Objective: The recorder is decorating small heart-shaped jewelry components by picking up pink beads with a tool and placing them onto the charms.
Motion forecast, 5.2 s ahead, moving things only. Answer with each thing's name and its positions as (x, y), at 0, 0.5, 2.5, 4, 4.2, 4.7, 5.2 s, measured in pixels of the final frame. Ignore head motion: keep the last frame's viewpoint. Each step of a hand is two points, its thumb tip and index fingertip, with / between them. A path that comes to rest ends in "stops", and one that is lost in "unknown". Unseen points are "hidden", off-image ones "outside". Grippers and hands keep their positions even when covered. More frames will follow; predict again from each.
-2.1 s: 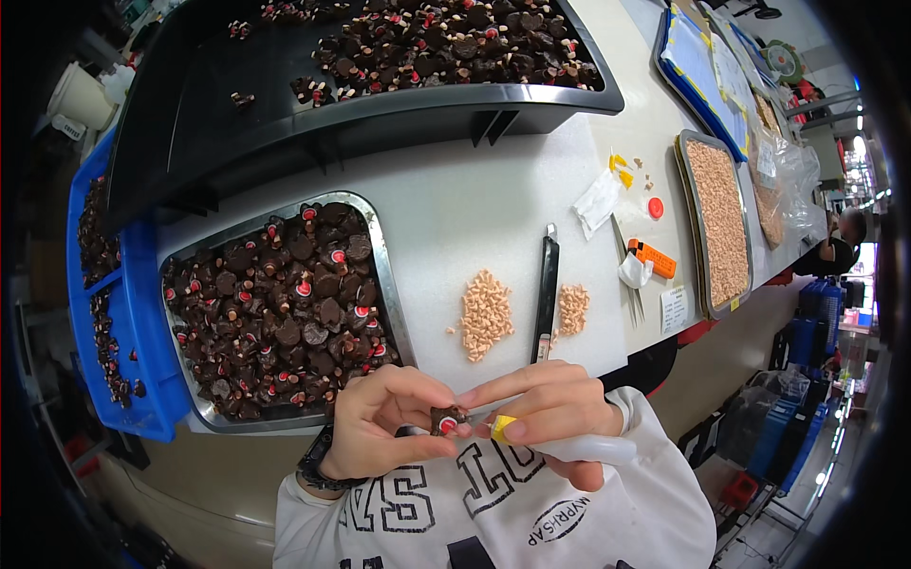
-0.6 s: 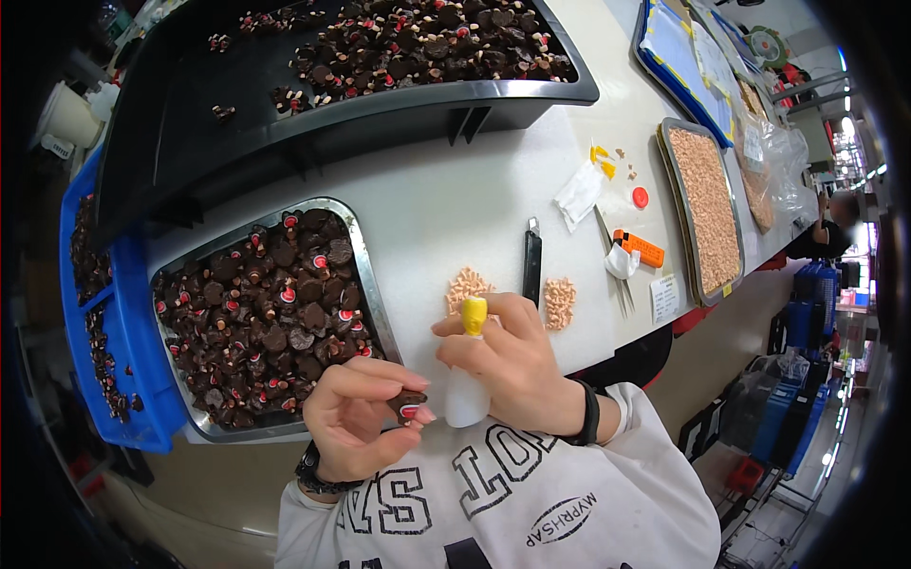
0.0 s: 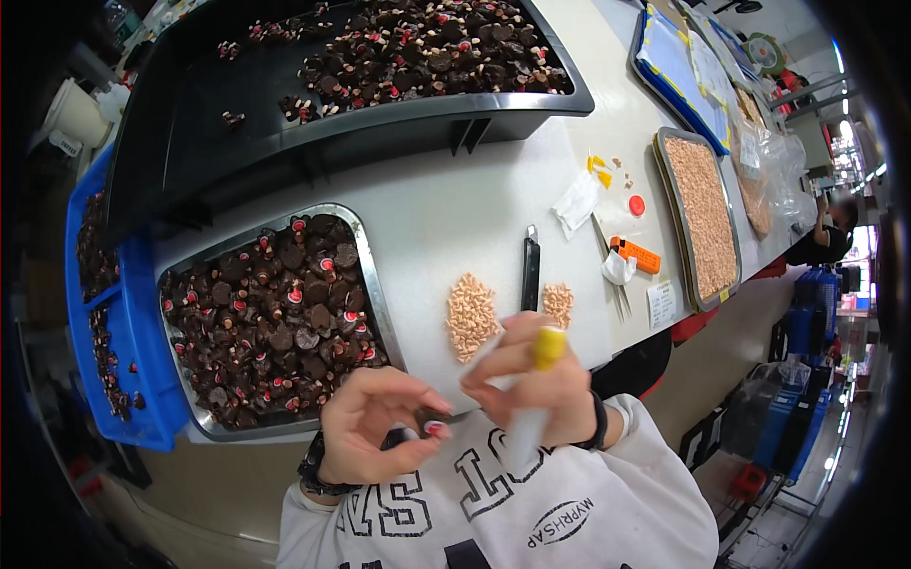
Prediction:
glue bottle with yellow cap: (534, 403) (541, 407) (516, 431) (498, 429) (497, 431) (625, 354) (560, 371)
small brown and red charm: (433, 424) (472, 435) (454, 408) (460, 398) (458, 401) (454, 405) (456, 408)
left hand: (433, 442)/(419, 381) (462, 454)/(481, 390) (459, 431)/(429, 387) (464, 413)/(436, 384) (463, 414)/(440, 384) (463, 420)/(464, 384) (463, 421)/(468, 386)
right hand: (484, 396)/(488, 405) (493, 409)/(513, 418) (472, 405)/(496, 420) (486, 415)/(487, 402) (486, 419)/(487, 406) (585, 336)/(612, 335) (544, 362)/(553, 355)

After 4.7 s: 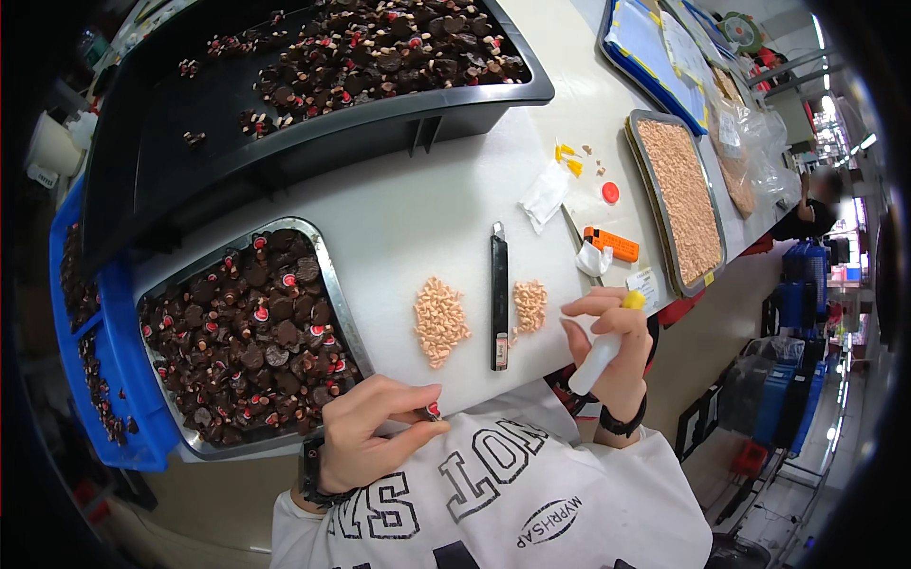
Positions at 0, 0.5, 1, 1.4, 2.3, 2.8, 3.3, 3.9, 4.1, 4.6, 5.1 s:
glue bottle with yellow cap: (602, 350) (536, 370) (532, 364) (560, 391) (508, 424) (497, 414) (532, 419) (521, 379) (509, 379) (534, 372) (584, 347)
small brown and red charm: (428, 411) (431, 414) (431, 413) (427, 413) (425, 421) (438, 432) (422, 445) hidden hidden hidden hidden
larger pile of peach beads: (440, 321) (440, 321) (440, 321) (440, 321) (440, 321) (440, 321) (440, 321) (440, 321) (440, 321) (443, 315) (466, 308)
left hand: (440, 425)/(436, 390) (439, 427)/(440, 392) (441, 428)/(442, 392) (443, 432)/(429, 386) (432, 429)/(423, 423) (435, 440)/(437, 438) (431, 454)/(429, 427) (405, 500)/(363, 409) (497, 467)/(493, 364) (499, 393)/(461, 292) (497, 351)/(479, 282)
right hand: (559, 333)/(586, 331) (520, 361)/(527, 354) (517, 354)/(527, 353) (508, 375)/(533, 378) (445, 431)/(483, 417) (450, 449)/(476, 412) (461, 433)/(508, 404) (489, 375)/(519, 361) (506, 365)/(508, 357) (529, 360)/(535, 355) (549, 336)/(581, 324)

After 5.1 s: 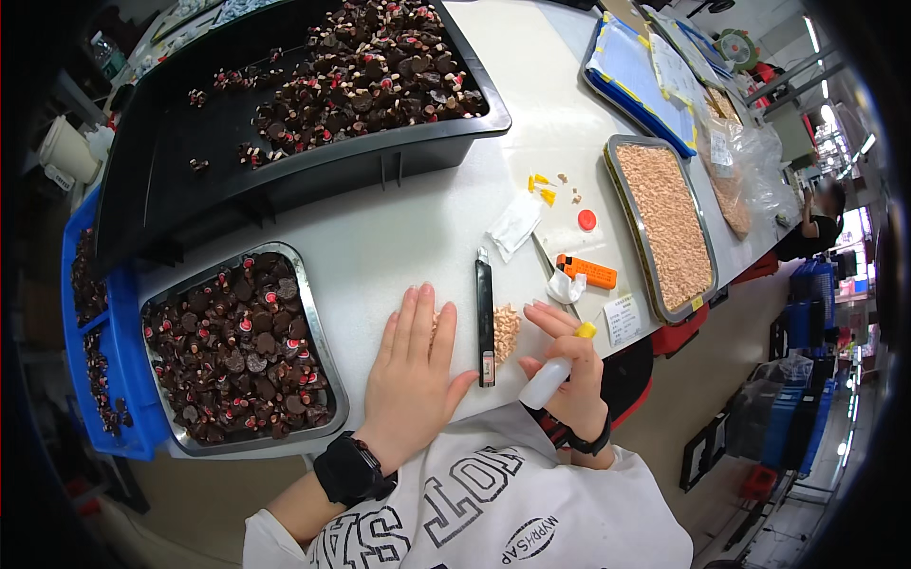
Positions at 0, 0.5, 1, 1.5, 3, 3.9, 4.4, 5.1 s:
larger pile of peach beads: (434, 331) (446, 341) (457, 350) stops
left hand: (467, 375)/(448, 307) (482, 377)/(479, 314) (461, 408)/(421, 329) (441, 393)/(436, 384) (453, 409)/(449, 401) (454, 405)/(448, 399) (343, 456)/(324, 430) (304, 416)/(294, 392)
right hand: (519, 361)/(548, 349) (515, 352)/(541, 347) (519, 347)/(544, 347) (517, 347)/(544, 347) (520, 348)/(547, 343) (525, 344)/(549, 340) (543, 342)/(565, 341) (544, 338)/(562, 338)

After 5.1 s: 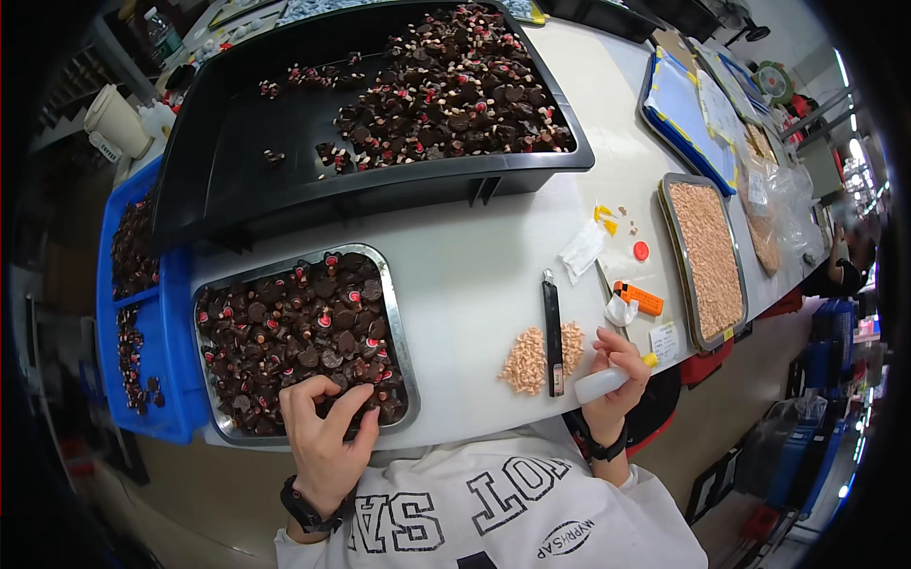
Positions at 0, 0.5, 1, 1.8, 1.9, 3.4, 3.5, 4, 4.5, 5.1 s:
glue bottle with yellow cap: (609, 380) (610, 380) (630, 402) (617, 475) (609, 477) (560, 445) (561, 445) (558, 440) (579, 425) (584, 445)
small brown and red charm: hidden hidden (405, 455) (467, 424) (468, 424) (461, 426) (461, 426) (463, 427) (465, 428) (470, 432)
left hand: (367, 414)/(365, 390) (359, 401)/(354, 387) (404, 448)/(403, 429) (470, 448)/(465, 403) (470, 450)/(466, 404) (457, 451)/(455, 402) (456, 450)/(453, 400) (462, 454)/(461, 404) (463, 452)/(463, 406) (467, 456)/(472, 410)
right hand: (598, 356)/(615, 356) (596, 356)/(614, 356) (608, 374)/(639, 380) (572, 518)/(604, 455) (568, 523)/(596, 456) (577, 466)/(508, 433) (577, 464)/(512, 433) (576, 470)/(507, 429) (558, 423)/(558, 408) (546, 436)/(553, 440)

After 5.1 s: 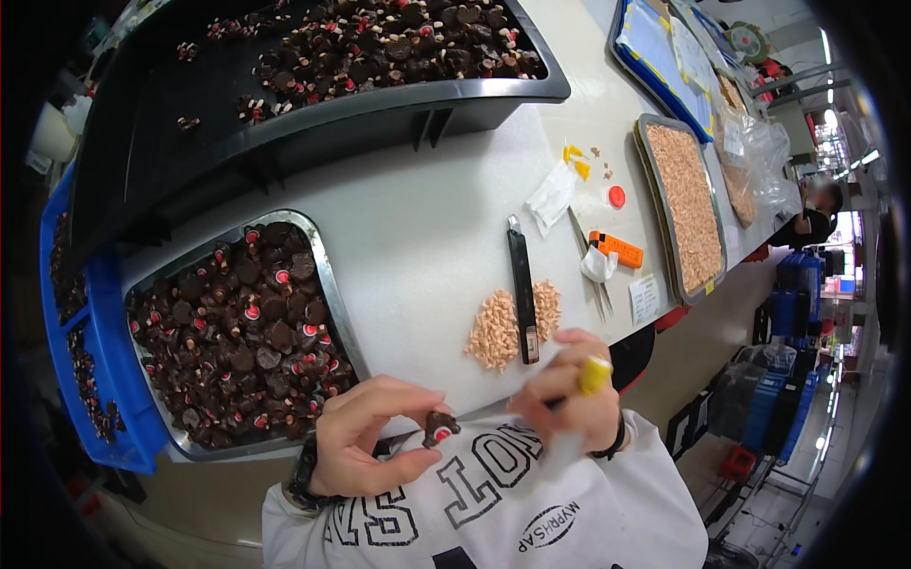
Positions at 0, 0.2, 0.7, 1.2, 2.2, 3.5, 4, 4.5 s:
glue bottle with yellow cap: (572, 427) (554, 449) (599, 426) (595, 359) (546, 431) (614, 394) (411, 221) (418, 248)
small brown and red charm: (440, 428) (451, 451) (472, 447) (444, 441) (465, 451) (438, 423) (443, 423) (434, 422)
left hand: (440, 454)/(438, 404) (442, 475)/(443, 414) (455, 464)/(475, 449) (450, 453)/(454, 421) (457, 473)/(476, 391) (441, 446)/(432, 403) (443, 442)/(442, 403) (442, 442)/(440, 406)
right hand: (527, 418)/(536, 423) (475, 454)/(513, 467) (524, 431)/(563, 428) (565, 343)/(585, 344) (458, 420)/(503, 437) (544, 364)/(597, 370) (417, 220)/(410, 209) (423, 237)/(416, 231)

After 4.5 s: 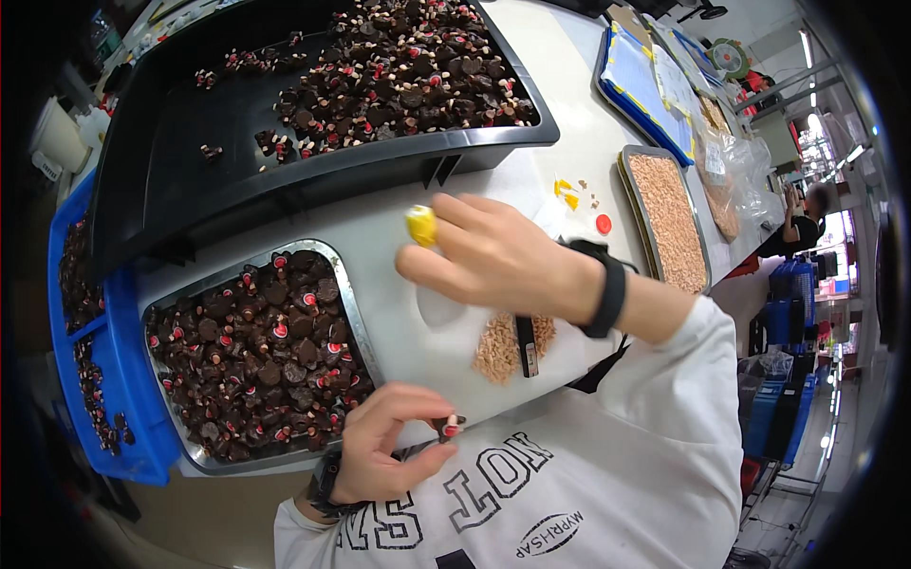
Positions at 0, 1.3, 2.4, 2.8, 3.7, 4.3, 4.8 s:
glue bottle with yellow cap: (431, 273) (597, 429) (699, 449) (686, 465) (703, 424) (539, 427) (527, 422)
small brown and red charm: hidden hidden hidden hidden (337, 484) (421, 415) (421, 422)
left hand: (454, 446)/(453, 411) (454, 444)/(438, 421) (244, 514)/(202, 486) (178, 467)/(142, 451) (325, 489)/(309, 466) (426, 443)/(390, 373) (419, 444)/(409, 399)
right hand: (434, 264)/(430, 259) (510, 465)/(535, 428) (738, 474)/(733, 475) (715, 533)/(716, 521) (726, 476)/(716, 432) (587, 482)/(479, 421) (566, 454)/(472, 415)

